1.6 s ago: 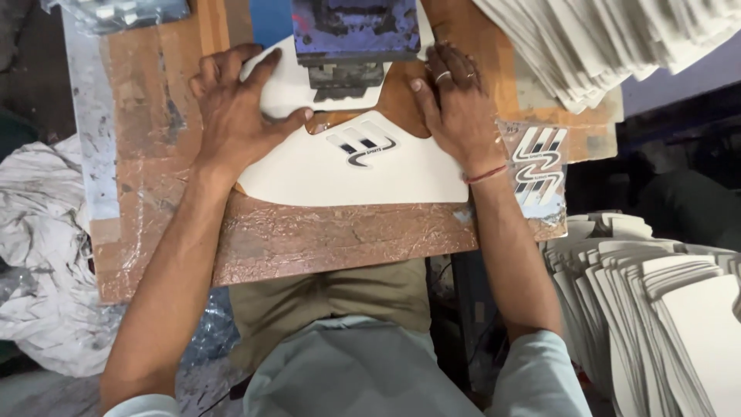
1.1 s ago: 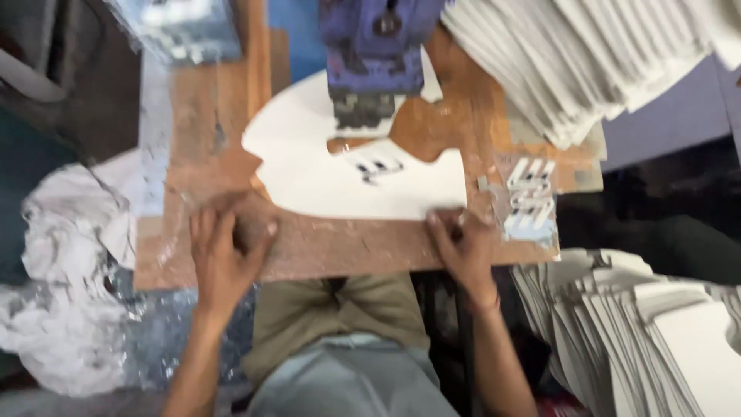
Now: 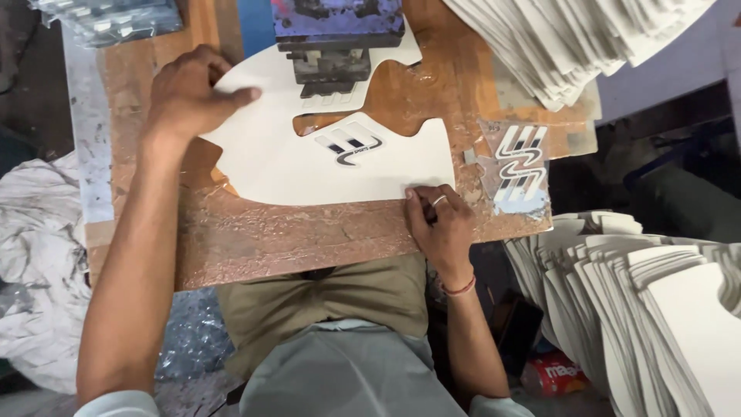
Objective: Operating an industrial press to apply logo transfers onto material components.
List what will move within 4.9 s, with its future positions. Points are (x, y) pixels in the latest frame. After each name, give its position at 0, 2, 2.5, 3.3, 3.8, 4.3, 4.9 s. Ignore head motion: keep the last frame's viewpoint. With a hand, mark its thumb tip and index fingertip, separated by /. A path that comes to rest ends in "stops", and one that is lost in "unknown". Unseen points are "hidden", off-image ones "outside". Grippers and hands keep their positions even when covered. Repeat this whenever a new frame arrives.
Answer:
white shoe upper with orange toe mark: (318, 139) (348, 230) (418, 189) (369, 232) (359, 240) (359, 232) (356, 229)
left hand: (259, 93)/(230, 67) (285, 314)/(317, 231) unknown
right hand: (411, 193)/(416, 193) (401, 187)/(394, 170) (387, 214)/(381, 192) (394, 243)/(392, 220) (392, 253)/(387, 228) (387, 238)/(388, 219) (386, 223)/(395, 211)

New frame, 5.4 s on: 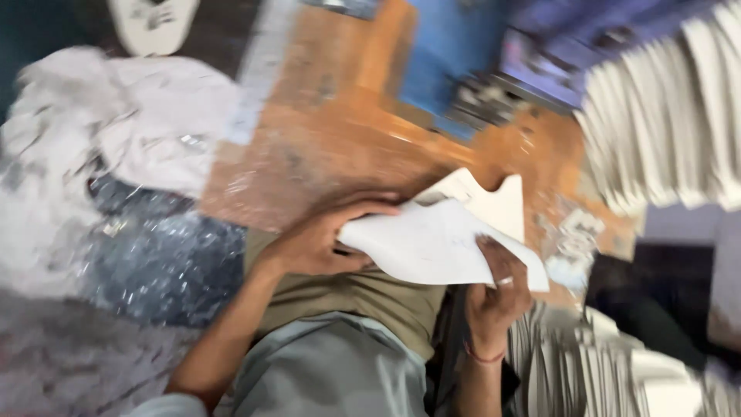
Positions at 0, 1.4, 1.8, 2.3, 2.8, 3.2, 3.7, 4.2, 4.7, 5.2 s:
white shoe upper with orange toe mark: (438, 237) (447, 235) (450, 219) (449, 156) (454, 163) (434, 156) (439, 150) (421, 148) (425, 149) (432, 148)
clear logo transfer sheet: (575, 243) (575, 243) (575, 243) (575, 243) (575, 243) (585, 256) (396, 157) (446, 110) (444, 117) (444, 118)
left hand: (372, 268)/(402, 214) (378, 205)/(384, 182) (400, 208)/(380, 131) (422, 136)/(412, 61) (414, 142)/(407, 83) (402, 157)/(403, 111) (406, 160)/(411, 123) (401, 150)/(413, 103) (405, 148)/(420, 108) (406, 148)/(423, 110)
right hand: (488, 262)/(484, 241) (533, 197)/(541, 184) (478, 232)/(513, 200) (489, 165)/(521, 127) (509, 160)/(526, 141) (582, 261)/(596, 268) (445, 195)/(442, 177) (474, 125)/(485, 108) (479, 128)/(487, 112) (479, 131)/(487, 113)

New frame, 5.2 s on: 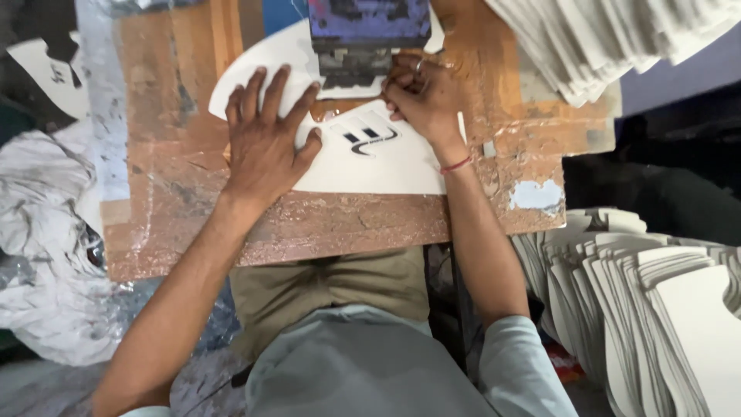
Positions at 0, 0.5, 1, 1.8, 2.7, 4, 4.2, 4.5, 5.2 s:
white shoe upper with orange toe mark: (336, 125) (322, 138) (322, 138) (322, 138) (322, 138) (339, 140) (346, 139) (340, 141) (293, 232)
clear logo transfer sheet: (352, 83) hidden hidden hidden hidden hidden (356, 92) (356, 92) (264, 187)
left hand: (316, 134)/(313, 89) (259, 210)/(240, 186) (261, 218)/(233, 198) (262, 219)/(237, 197) (245, 221)/(219, 201) (288, 90)/(244, 38) (299, 81)/(266, 46) (316, 51)/(300, 33) (254, 174)/(226, 143)
right hand: (387, 84)/(390, 61) (420, 186)/(426, 185) (418, 192)/(421, 184) (421, 183)/(426, 178) (407, 188)/(412, 187) (421, 201)/(425, 194) (425, 203)/(428, 196) (423, 204)/(427, 196) (294, 146)/(271, 117)

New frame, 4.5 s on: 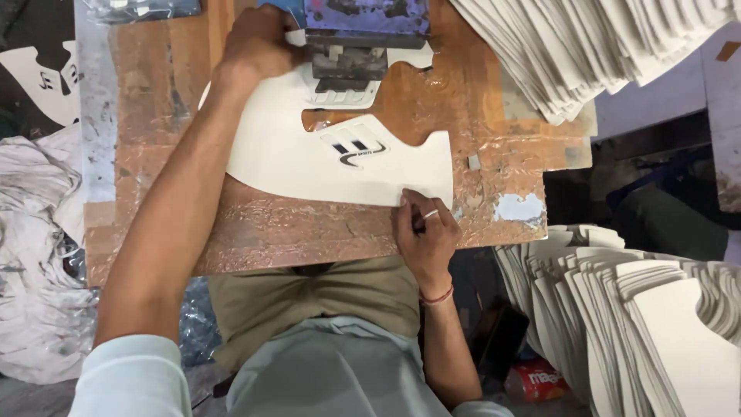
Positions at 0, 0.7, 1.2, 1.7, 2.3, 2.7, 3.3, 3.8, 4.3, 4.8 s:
white shoe upper with orange toe mark: (326, 136) (274, 221) (254, 232) (236, 344) (231, 243) (230, 229) (248, 208) (241, 228) (251, 218) (365, 214)
clear logo transfer sheet: (345, 93) (250, 176) (217, 307) (229, 251) (247, 165) (276, 185) outside (467, 203) (505, 136) (505, 136)
left hand: (308, 51)/(293, 34) (240, 164)/(214, 132) (236, 357)/(246, 346) (251, 399)/(258, 397) (233, 162)/(219, 150) (244, 168)/(239, 182) (274, 202)/(249, 167) (249, 226)/(232, 164) (245, 249)/(252, 206) (339, 172)/(340, 135)
right hand: (406, 200)/(410, 191) (280, 138)/(258, 106) (277, 156)/(252, 124) (259, 164)/(243, 136) (259, 187)/(256, 160) (268, 209)/(264, 201) outside (472, 204)/(482, 209) (388, 205)/(416, 154) (479, 159)/(508, 135)

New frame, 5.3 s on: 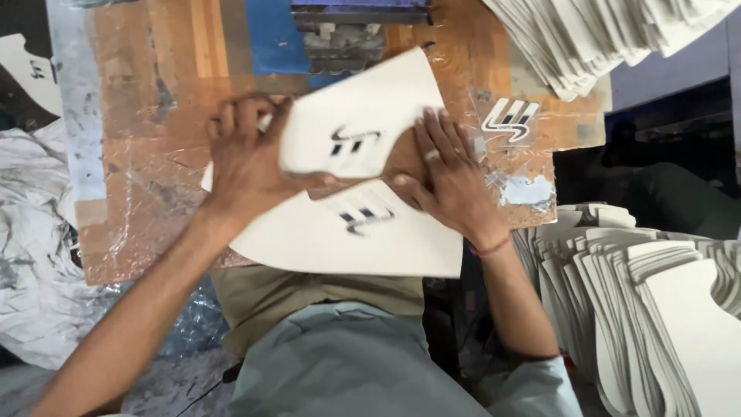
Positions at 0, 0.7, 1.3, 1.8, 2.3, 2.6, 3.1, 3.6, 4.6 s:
white shoe upper with orange toe mark: (342, 191) (332, 115) (323, 108) (322, 124) (322, 124) (324, 134) (326, 132) (32, 304) hidden
left hand: (328, 186)/(291, 99) (297, 91)/(262, 24) (284, 92)/(257, 35) (256, 165)/(223, 122) (239, 205)/(202, 178) (246, 92)/(189, 21) (264, 48)/(239, 27) outside outside
right hand: (398, 174)/(422, 118) (397, 70)/(418, 36) (401, 54)/(418, 32) (417, 175)/(423, 155) (421, 200)/(422, 194) (420, 200)/(423, 195) (421, 197)/(423, 189) (403, 189)/(409, 195) (457, 185)/(468, 176)

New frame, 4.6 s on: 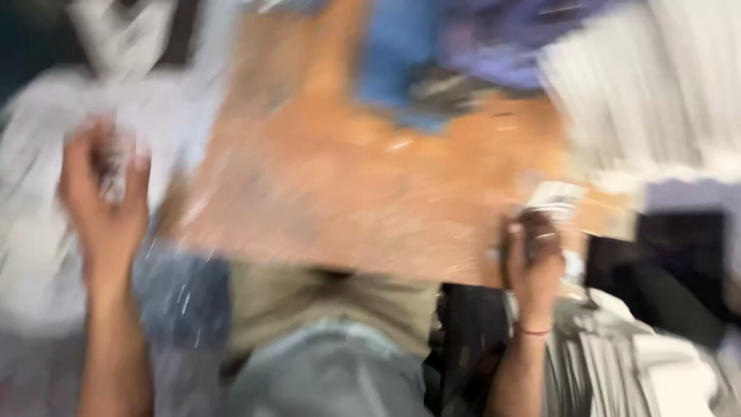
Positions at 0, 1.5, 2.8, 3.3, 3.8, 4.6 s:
clear logo transfer sheet: (553, 203) (553, 203) (561, 210) hidden hidden (540, 256)
white shoe upper with logo: hidden (414, 224) (394, 150) (393, 156) (383, 162) (394, 167)
left hand: (135, 163)/(113, 149) (331, 155)/(353, 116) (382, 161)/(377, 116) (383, 182)/(385, 133) (372, 186)/(371, 141) (380, 189)/(384, 140)
right hand: (515, 226)/(526, 220) (434, 299)/(425, 282) (488, 258)/(545, 215) (623, 250)/(618, 264) (530, 278)/(569, 254) (543, 265)/(557, 264)

